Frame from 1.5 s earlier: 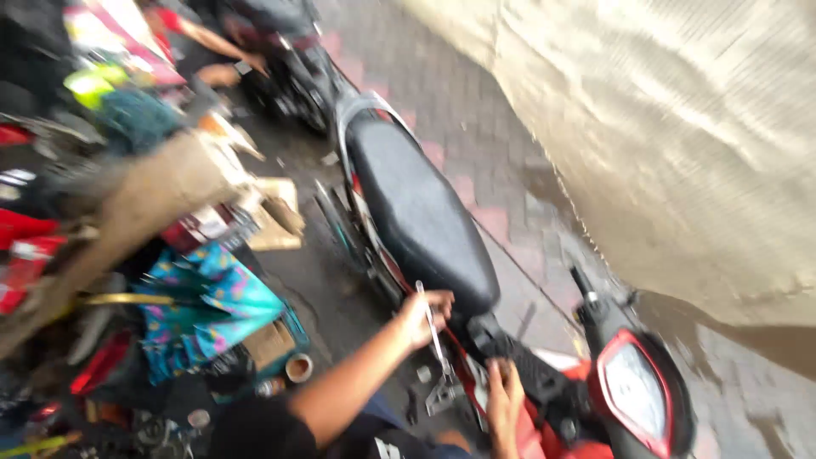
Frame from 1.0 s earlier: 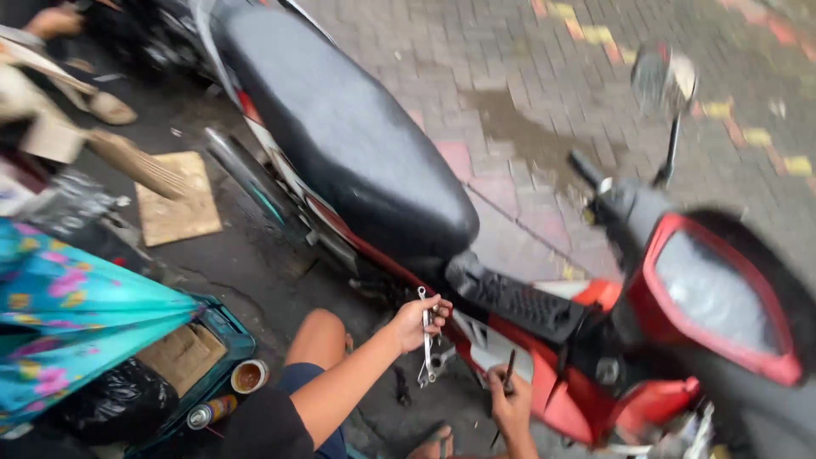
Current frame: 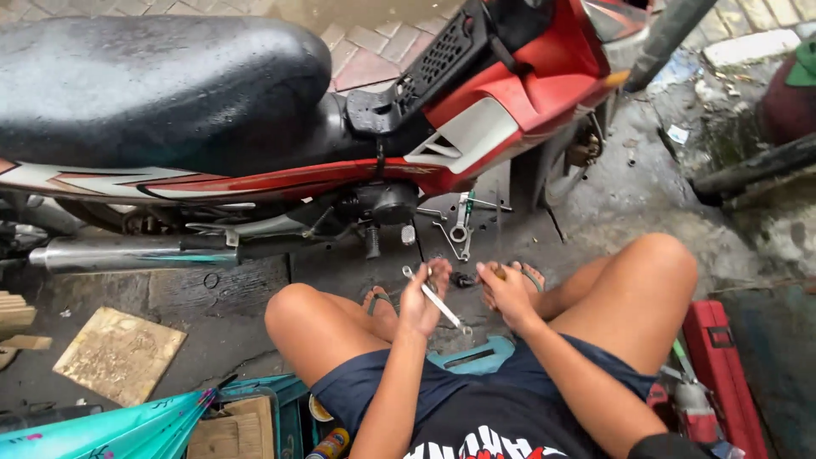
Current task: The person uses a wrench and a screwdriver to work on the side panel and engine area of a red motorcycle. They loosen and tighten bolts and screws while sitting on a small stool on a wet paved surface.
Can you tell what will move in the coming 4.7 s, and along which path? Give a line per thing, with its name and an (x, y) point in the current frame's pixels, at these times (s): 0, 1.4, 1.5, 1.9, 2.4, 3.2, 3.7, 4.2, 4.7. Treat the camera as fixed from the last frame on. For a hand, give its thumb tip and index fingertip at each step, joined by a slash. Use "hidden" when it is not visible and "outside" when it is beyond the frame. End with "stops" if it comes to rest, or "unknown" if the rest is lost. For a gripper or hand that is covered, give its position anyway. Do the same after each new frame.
silver ring wrench: (436, 300) (475, 186) (469, 189) (418, 228) (350, 228) (336, 219) (360, 265) (357, 271) (357, 263)
long yellow-handled screwdriver: (497, 272) (465, 111) (480, 108) (537, 107) (441, 138) (433, 197) (478, 153) (488, 157) (410, 196)
left hand: (426, 265)/(438, 260) (465, 149)/(482, 125) (459, 156)/(475, 129) (405, 209)/(406, 192) (349, 208)/(353, 194) (335, 193)/(341, 184) (360, 228)/(365, 228) (356, 234)/(363, 235) (372, 228)/(382, 234)
right hand: (479, 265)/(478, 282) (480, 150)/(485, 145) (476, 153)/(475, 144) (501, 149)/(498, 143) (420, 172)/(418, 168) (425, 224)/(425, 219) (460, 193)/(458, 188) (467, 192)/(465, 187) (402, 238)/(400, 231)

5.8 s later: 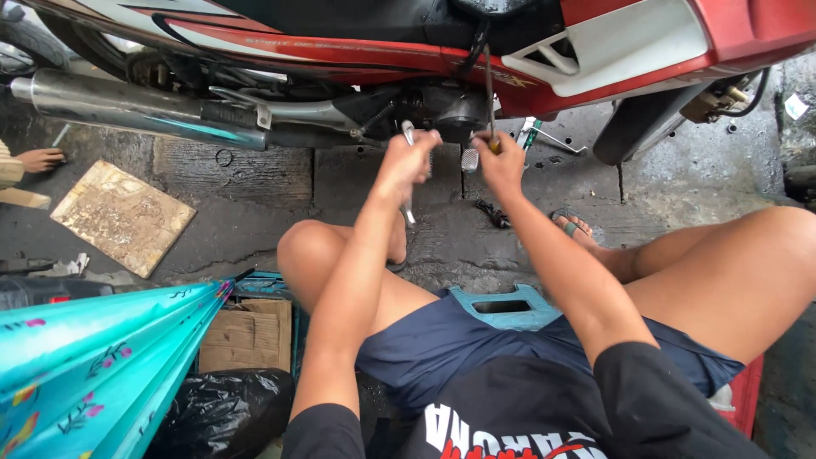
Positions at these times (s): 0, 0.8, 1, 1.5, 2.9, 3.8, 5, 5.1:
silver ring wrench: (408, 173) (370, 127) (374, 128) (397, 101) (444, 120) stops
long yellow-handled screwdriver: (491, 108) (487, 55) (485, 54) (486, 54) (491, 91) (476, 142) (477, 136) (475, 135)
left hand: (435, 135)/(438, 142) (392, 86)/(402, 88) (398, 89)/(407, 91) (420, 98)/(425, 102) (458, 82)/(458, 89) stops
right hand: (475, 140)/(479, 134) (466, 86)/(472, 85) (465, 85)/(470, 86) (463, 85)/(468, 89) (473, 123)/(476, 120) (481, 170)/(477, 163) (479, 159)/(481, 150) (476, 159)/(480, 150)

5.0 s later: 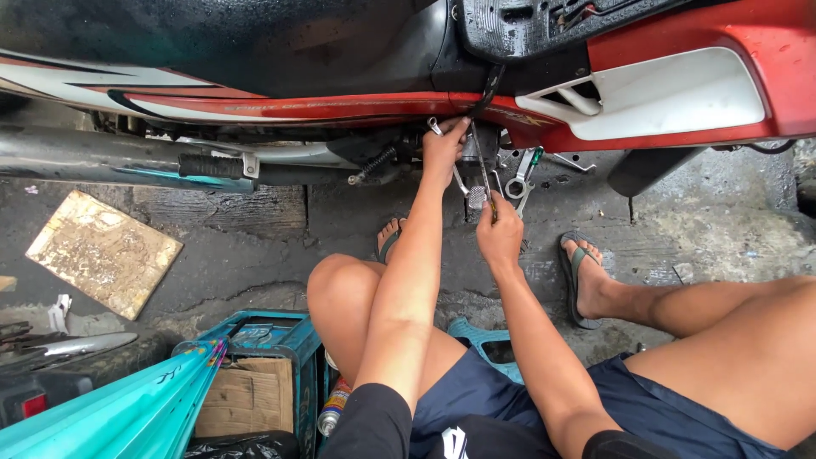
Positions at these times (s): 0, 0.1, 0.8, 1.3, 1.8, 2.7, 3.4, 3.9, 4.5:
silver ring wrench: (449, 158) (450, 157) (453, 160) (453, 155) (461, 118) (461, 76) (338, 215) (348, 187) (369, 175)
long yellow-handled screwdriver: (486, 177) (484, 176) (477, 174) (471, 180) (467, 186) (465, 182) stops
left hand: (468, 120)/(469, 120) (468, 118)/(468, 118) (464, 116)/(467, 121) (465, 112)/(468, 119) (477, 115)/(468, 110) (476, 70)/(464, 74) (364, 199)/(373, 205) (372, 183)/(378, 189) (393, 175)/(398, 181)
right hand: (488, 203)/(491, 191) (486, 203)/(489, 191) (483, 199)/(472, 190) (469, 202)/(473, 204) (463, 203)/(470, 206) (460, 202)/(470, 208) (463, 192)/(452, 198) (474, 183)/(448, 196) (455, 190)/(458, 201)

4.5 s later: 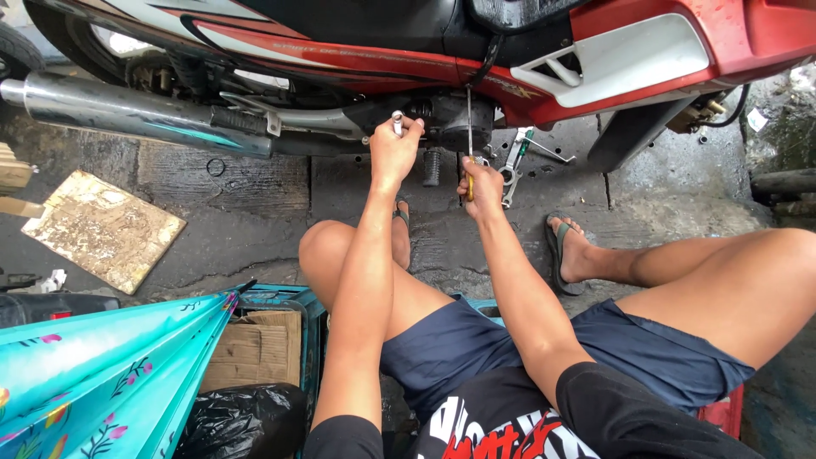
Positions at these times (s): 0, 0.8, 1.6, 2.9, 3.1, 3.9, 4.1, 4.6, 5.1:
right hand: (466, 156)/(468, 167) (452, 159)/(457, 167) (461, 161)/(456, 171) (470, 153)/(456, 160) (459, 163)/(460, 172) (469, 159)/(456, 165) (459, 161)/(461, 170) (468, 150)/(452, 158) (470, 154)/(459, 147)

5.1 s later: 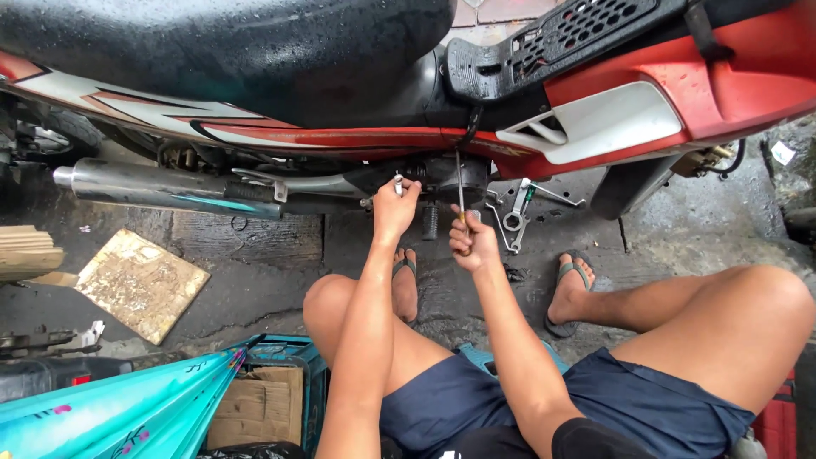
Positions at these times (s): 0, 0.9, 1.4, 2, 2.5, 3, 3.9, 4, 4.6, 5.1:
silver ring wrench: (399, 186) (398, 186) (404, 188) (452, 180) (446, 180) (441, 170) (410, 175) (409, 174) (454, 184) (441, 204)
left hand: (417, 188)/(418, 194) (416, 186)/(418, 192) (422, 191)/(423, 196) (470, 190)/(461, 193) (463, 189)/(455, 191) (455, 180)/(446, 183) (421, 184)/(422, 188) (420, 183)/(421, 187) (470, 194)/(458, 195) (457, 192)/(448, 196)
right hand: (465, 212)/(454, 206) (463, 216)/(461, 222) (469, 214)/(455, 216) (459, 217)/(453, 232) (466, 221)/(443, 225) (472, 218)/(451, 213) (462, 218)/(458, 222) (467, 215)/(455, 216) (462, 228)/(461, 230) (453, 227)/(445, 231)

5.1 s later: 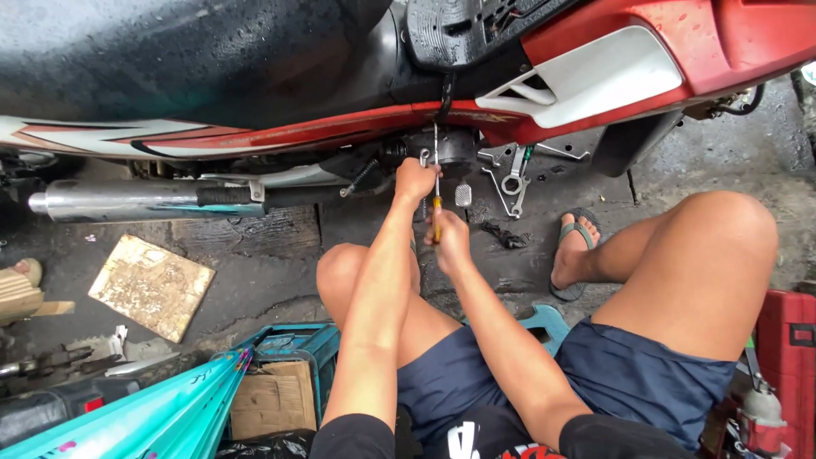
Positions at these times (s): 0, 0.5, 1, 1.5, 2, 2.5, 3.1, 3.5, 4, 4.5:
silver ring wrench: (425, 182) (430, 177) (422, 178) (413, 154) (403, 186) (430, 210) (428, 218) (447, 199) (507, 232) (521, 234)
long yellow-handled screwdriver: (437, 186) (443, 185) (439, 180) (448, 182) (449, 195) (478, 173) (527, 135) (553, 112) (529, 154) (534, 173)
left hand: (440, 168)/(432, 172) (451, 169)/(439, 177) (440, 164)/(438, 175) (429, 153)/(432, 163) (416, 153)/(425, 160) (440, 196)/(446, 183) (427, 174)/(436, 175) (446, 166)/(452, 153) (528, 191)/(533, 182) (535, 195)/(538, 189)
right hand: (438, 207)/(431, 211) (453, 202)/(434, 206) (447, 199)/(426, 196) (454, 194)/(441, 200) (457, 216)/(450, 226) (531, 230)/(543, 226) (549, 161)/(544, 154) (563, 159)/(558, 152) (538, 206)/(548, 194) (558, 219)/(563, 197)

